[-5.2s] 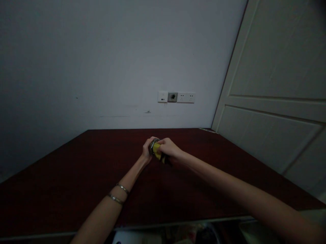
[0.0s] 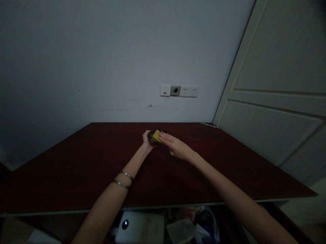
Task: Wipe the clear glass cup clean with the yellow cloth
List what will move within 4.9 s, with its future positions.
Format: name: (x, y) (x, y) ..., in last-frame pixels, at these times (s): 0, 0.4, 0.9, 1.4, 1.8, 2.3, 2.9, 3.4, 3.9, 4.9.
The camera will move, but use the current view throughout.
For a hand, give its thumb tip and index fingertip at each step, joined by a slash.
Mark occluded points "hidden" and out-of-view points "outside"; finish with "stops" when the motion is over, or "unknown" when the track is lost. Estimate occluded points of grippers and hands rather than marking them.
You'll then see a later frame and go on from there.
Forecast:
clear glass cup: (153, 138) (154, 136) (153, 134) (155, 133) stops
yellow cloth: (157, 136) (173, 125) (165, 134) (166, 132) (169, 129) (170, 129) (167, 130) (168, 129) (167, 129) (164, 132)
left hand: (151, 130)/(156, 130) (150, 130)/(157, 130) (146, 127)/(152, 128) (148, 126)/(154, 128) (152, 126)/(156, 127) (154, 127)/(159, 128) (151, 126)/(155, 126) (162, 138)/(158, 130) (161, 136)/(157, 128) (161, 141)/(156, 126)
right hand: (170, 148)/(156, 137) (175, 129)/(173, 122) (167, 138)/(167, 134) (164, 134)/(165, 131) (165, 131)/(168, 126) (165, 132)/(170, 124) (163, 133)/(166, 124) (165, 132)/(167, 124) (164, 132)/(165, 123) (161, 129)/(160, 122)

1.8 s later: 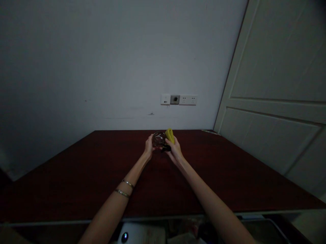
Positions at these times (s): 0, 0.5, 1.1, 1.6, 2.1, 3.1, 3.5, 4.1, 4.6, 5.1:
yellow cloth: (170, 138) (171, 137) (168, 138) (169, 137) (168, 137) (165, 140) (163, 140) (166, 142) stops
left hand: (153, 135)/(157, 135) (155, 135)/(160, 136) (153, 134)/(157, 135) (163, 146)/(159, 138) (162, 144)/(158, 136) (162, 149)/(158, 134) stops
right hand: (166, 140)/(169, 134) (166, 140)/(171, 132) (163, 141)/(166, 132) (166, 140)/(167, 132) (165, 141)/(166, 132) (162, 137)/(161, 131) (159, 143)/(158, 136) (162, 138)/(162, 133) stops

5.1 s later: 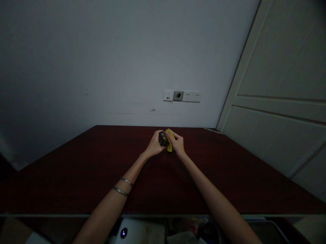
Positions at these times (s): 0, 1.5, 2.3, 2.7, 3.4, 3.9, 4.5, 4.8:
clear glass cup: (164, 139) (162, 138) (164, 140) (164, 138) (165, 126) (163, 122) (167, 123) (166, 124)
yellow cloth: (170, 139) (169, 138) (171, 138) (170, 137) (170, 121) (169, 117) (177, 119) (176, 117)
left hand: (166, 147)/(163, 132) (167, 148)/(163, 132) (167, 149)/(165, 133) (167, 146)/(165, 131) (171, 135)/(168, 119) (171, 132)/(167, 113) (173, 134)/(167, 113) (172, 135)/(167, 113)
right hand: (166, 133)/(166, 129) (164, 137)/(165, 130) (167, 135)/(166, 130) (167, 132)/(166, 127) (167, 124)/(165, 116) (168, 122)/(164, 113) (173, 116)/(170, 110) (172, 121)/(168, 112)

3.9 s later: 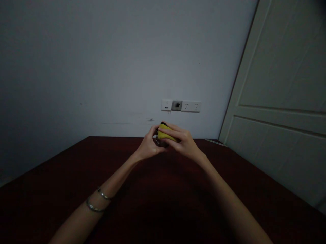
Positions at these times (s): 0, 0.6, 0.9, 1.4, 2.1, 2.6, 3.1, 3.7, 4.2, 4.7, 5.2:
clear glass cup: (159, 138) (164, 139) (162, 141) (162, 137) (163, 135) (161, 135) (160, 136) (162, 136) (161, 135) stops
yellow cloth: (166, 133) (176, 136) (174, 134) (174, 134) (179, 131) (171, 131) (169, 135) (173, 132) (174, 134) stops
right hand: (164, 139)/(159, 128) (171, 132)/(167, 124) (169, 138)/(165, 128) (168, 135)/(165, 125) (175, 134)/(171, 122) (169, 136)/(164, 125) (167, 141)/(160, 131) (168, 135)/(164, 126) (171, 134)/(167, 124) (170, 134)/(166, 123) (171, 131)/(170, 121)

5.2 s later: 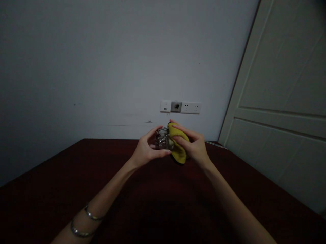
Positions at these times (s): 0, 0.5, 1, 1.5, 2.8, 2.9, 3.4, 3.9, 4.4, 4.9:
yellow cloth: (178, 142) (179, 142) (176, 138) (178, 139) (174, 139) (176, 142) (173, 140) (172, 142) (171, 141) (173, 139)
left hand: (171, 153)/(164, 128) (173, 151)/(166, 130) (170, 141)/(168, 135) (170, 162)/(163, 126) (170, 156)/(165, 125) (171, 157)/(166, 126) (171, 156)/(165, 125) (171, 155)/(163, 124) stops
right hand: (173, 137)/(172, 127) (174, 138)/(172, 128) (165, 156)/(170, 123) (167, 152)/(171, 123) (168, 142)/(165, 133) (172, 135)/(168, 129) (168, 143)/(166, 133) (168, 145)/(167, 136) (167, 148)/(165, 138) (168, 143)/(165, 134)

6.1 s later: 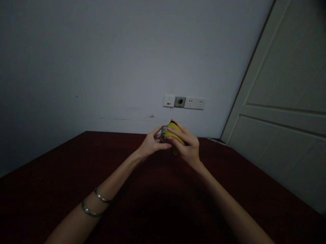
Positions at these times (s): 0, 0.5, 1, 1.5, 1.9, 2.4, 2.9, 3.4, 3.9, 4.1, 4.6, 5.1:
left hand: (172, 147)/(168, 127) (172, 147)/(169, 127) (174, 151)/(173, 129) (173, 138)/(172, 134) (172, 153)/(166, 127) (172, 154)/(167, 128) (174, 154)/(170, 122) (172, 152)/(170, 125) (170, 151)/(168, 126) (173, 153)/(168, 127) (173, 151)/(168, 127) (170, 150)/(167, 128)
right hand: (169, 137)/(168, 129) (173, 134)/(172, 126) (180, 128)/(176, 124) (163, 151)/(175, 122) (167, 142)/(177, 122) (166, 141)/(169, 124) (178, 128)/(173, 123) (173, 130)/(169, 125) (168, 135)/(164, 128) (171, 129)/(169, 125) (171, 131)/(169, 125) (167, 137)/(165, 130)

